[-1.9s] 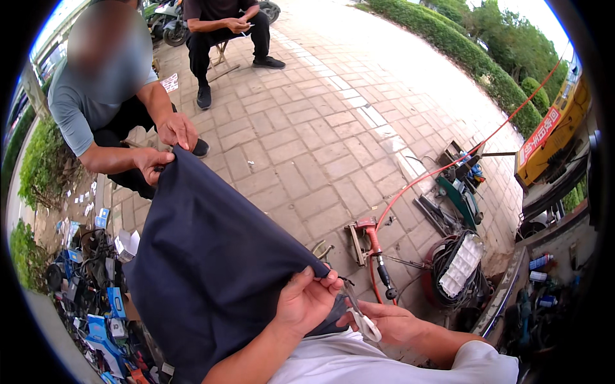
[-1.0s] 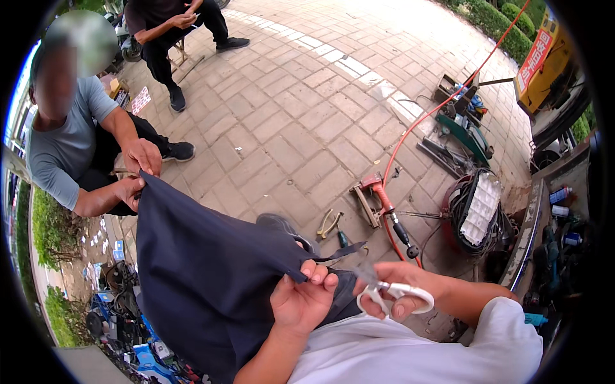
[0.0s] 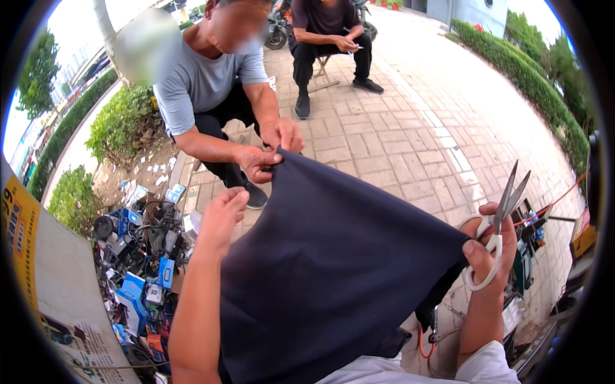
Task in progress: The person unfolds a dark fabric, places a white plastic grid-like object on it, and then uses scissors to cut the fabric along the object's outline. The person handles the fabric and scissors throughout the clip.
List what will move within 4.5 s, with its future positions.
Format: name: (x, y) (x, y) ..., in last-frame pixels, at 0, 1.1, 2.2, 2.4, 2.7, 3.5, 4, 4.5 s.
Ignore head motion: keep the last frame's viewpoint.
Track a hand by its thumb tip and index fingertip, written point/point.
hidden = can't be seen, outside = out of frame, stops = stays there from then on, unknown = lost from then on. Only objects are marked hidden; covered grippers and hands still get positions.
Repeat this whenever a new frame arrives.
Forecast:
dark navy fabric: (322, 264) (376, 227) (358, 279) (368, 261) (362, 271) (388, 255) (395, 245) (387, 242)
white-handled scissors: (497, 223) (525, 229) (445, 273) (448, 212) (400, 197) (481, 148) (488, 140) (391, 87)
left hand: (252, 195)/(256, 202) (332, 159)/(340, 153) (348, 243)/(342, 235) (356, 245)/(353, 237) (357, 246)/(358, 237) (341, 237)/(335, 216) (330, 228)/(314, 220) (346, 170)/(339, 152)
right hand: (467, 244)/(482, 205) (509, 243)/(521, 218) (433, 273)/(444, 260) (422, 239)/(436, 199) (386, 233)/(380, 187) (453, 173)/(459, 130) (460, 160)/(462, 121) (391, 124)/(383, 75)

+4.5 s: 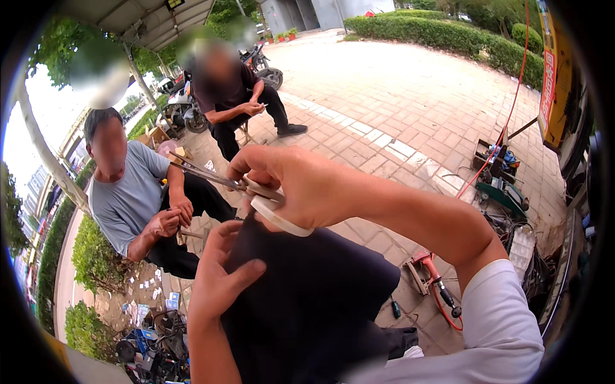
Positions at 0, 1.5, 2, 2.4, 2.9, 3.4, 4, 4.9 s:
dark navy fabric: (307, 293) (281, 298) (261, 301) (255, 298) (253, 290) (267, 287) (271, 292) (248, 302)
white-handled scissors: (248, 190) (273, 224) (293, 229) (309, 229) (353, 212) (359, 245) (342, 253) (280, 238)
left hand: (258, 254)/(251, 240) (132, 203)/(141, 196) (102, 200)/(110, 200) (79, 208)/(87, 203) (133, 209)/(138, 206) (197, 221)/(187, 209) (195, 226)/(190, 218) (317, 266)/(286, 264)
right hand: (259, 219)/(240, 183) (296, 253)/(262, 218) (310, 248)/(282, 225) (324, 248)/(300, 221) (352, 238)/(335, 209) (348, 266)/(337, 232) (331, 268)/(321, 235) (292, 259)/(282, 234)

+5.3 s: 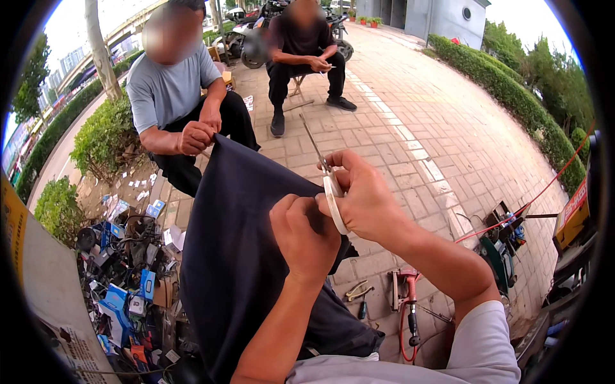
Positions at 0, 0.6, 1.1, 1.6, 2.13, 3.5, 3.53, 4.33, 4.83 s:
white-handled scissors: (328, 175) (329, 169) (380, 251) (362, 242) (345, 231) (344, 235) (344, 235) (352, 247) (352, 247)
left hand: (321, 207)/(310, 199) (316, 207)/(312, 195) (314, 222)/(312, 213) (320, 228)/(315, 217) (327, 232)/(321, 223) (326, 236)/(323, 228) (326, 236)/(324, 228) (331, 240)/(326, 239) (334, 246)/(330, 243)
right hand: (322, 199)/(326, 169) (320, 195)/(328, 166) (375, 262)/(364, 261) (354, 241)/(355, 260) (339, 227)/(345, 248) (342, 234)/(341, 250) (342, 235)/(341, 250) (340, 249)/(344, 233) (339, 252)/(338, 235)

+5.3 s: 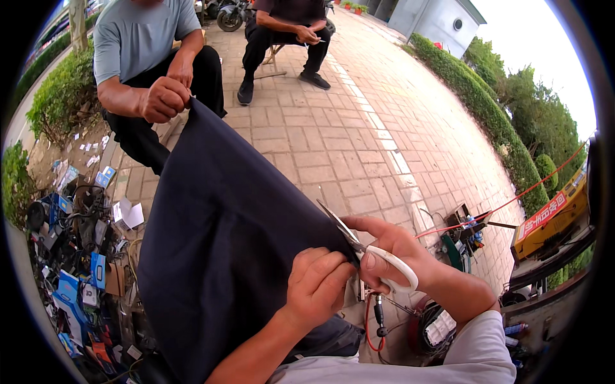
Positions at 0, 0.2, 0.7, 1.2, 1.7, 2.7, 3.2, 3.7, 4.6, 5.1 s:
dark navy fabric: (226, 240) (225, 239) (227, 242) (228, 246) (232, 244) (234, 249) (234, 249) (238, 254) (242, 260) (245, 261)
white-handled scissors: (363, 250) (367, 254) (365, 250) (360, 246) (354, 237) (339, 229) (333, 223) (323, 212) (302, 199) (290, 187)
left hand: (343, 272)/(349, 262) (346, 275)/(354, 266) (349, 280)/(357, 271) (356, 284)/(365, 277) (357, 288)/(369, 281) (361, 294)/(372, 284) (362, 297)/(376, 286) (366, 299)/(379, 288) (371, 304)/(385, 292) (372, 307)/(385, 295)
right hand: (362, 259)/(343, 227) (366, 269)/(346, 230) (362, 265)/(343, 227) (358, 261)/(339, 224) (349, 253)/(334, 221) (332, 246)/(320, 212) (324, 238)/(320, 211) (313, 235)/(310, 203) (293, 222)/(295, 181) (279, 209)/(285, 179)

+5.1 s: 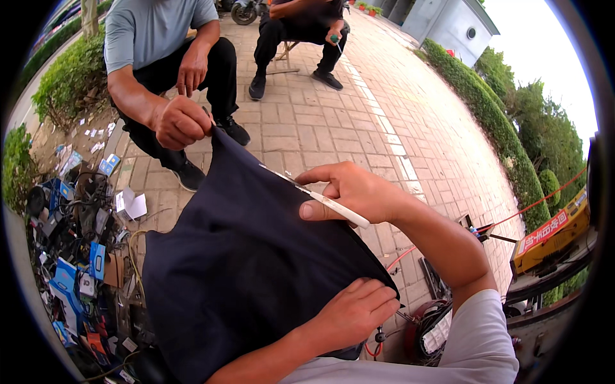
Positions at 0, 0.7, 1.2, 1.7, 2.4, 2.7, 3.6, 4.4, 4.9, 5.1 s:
dark navy fabric: (255, 264) (251, 266) (251, 266) (254, 271) (254, 272) (256, 271) (262, 273) stops
white-handled scissors: (309, 193) (295, 189) (296, 186) (291, 190) (289, 187) (296, 189) (323, 205) (300, 194) (289, 195) (287, 193)
left hand: (380, 316)/(394, 305) (384, 323)/(398, 311) (387, 325)/(399, 314) (388, 328)/(400, 317) (391, 331)/(403, 319) (393, 331)/(403, 321) (399, 338)/(402, 334) (398, 341)/(401, 336) stops
right hand: (299, 216)/(302, 184) (285, 211)/(291, 174) (282, 208)/(295, 184) (279, 209)/(293, 183) (276, 198)/(281, 188) (284, 192)/(292, 198) (318, 214)/(312, 216) (290, 211)/(297, 194) (278, 217)/(285, 187) (273, 214)/(281, 189)

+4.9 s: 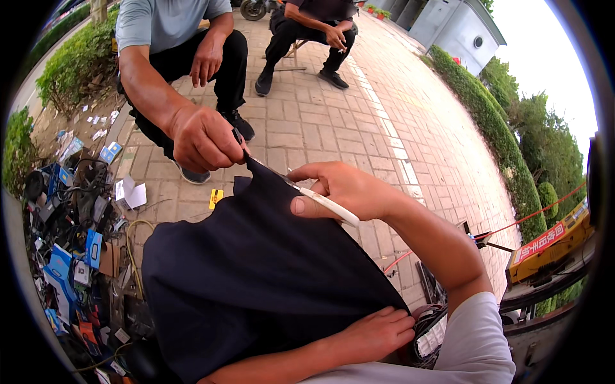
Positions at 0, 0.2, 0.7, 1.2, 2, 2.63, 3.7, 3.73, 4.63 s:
dark navy fabric: (264, 274) (264, 272) (264, 274) (268, 274) (266, 285) (342, 278) (239, 295) (237, 295) outside
white-handled scissors: (300, 189) (298, 187) (296, 188) (306, 180) (348, 133) (366, 336) hidden hidden hidden
left hand: (397, 343)/(402, 337) (398, 343)/(402, 338) (400, 344)/(403, 340) (399, 347)/(401, 343) (390, 350)/(397, 345) (322, 297)/(316, 278) (204, 339)/(188, 327) (197, 341)/(180, 330) outside
right hand: (289, 210)/(295, 182) (285, 207)/(291, 183) (284, 207)/(289, 184) (295, 193)/(291, 176) (335, 149)/(333, 147) (367, 339)/(369, 340) (315, 230)/(314, 211) (313, 229)/(312, 210) (446, 146)/(450, 129)

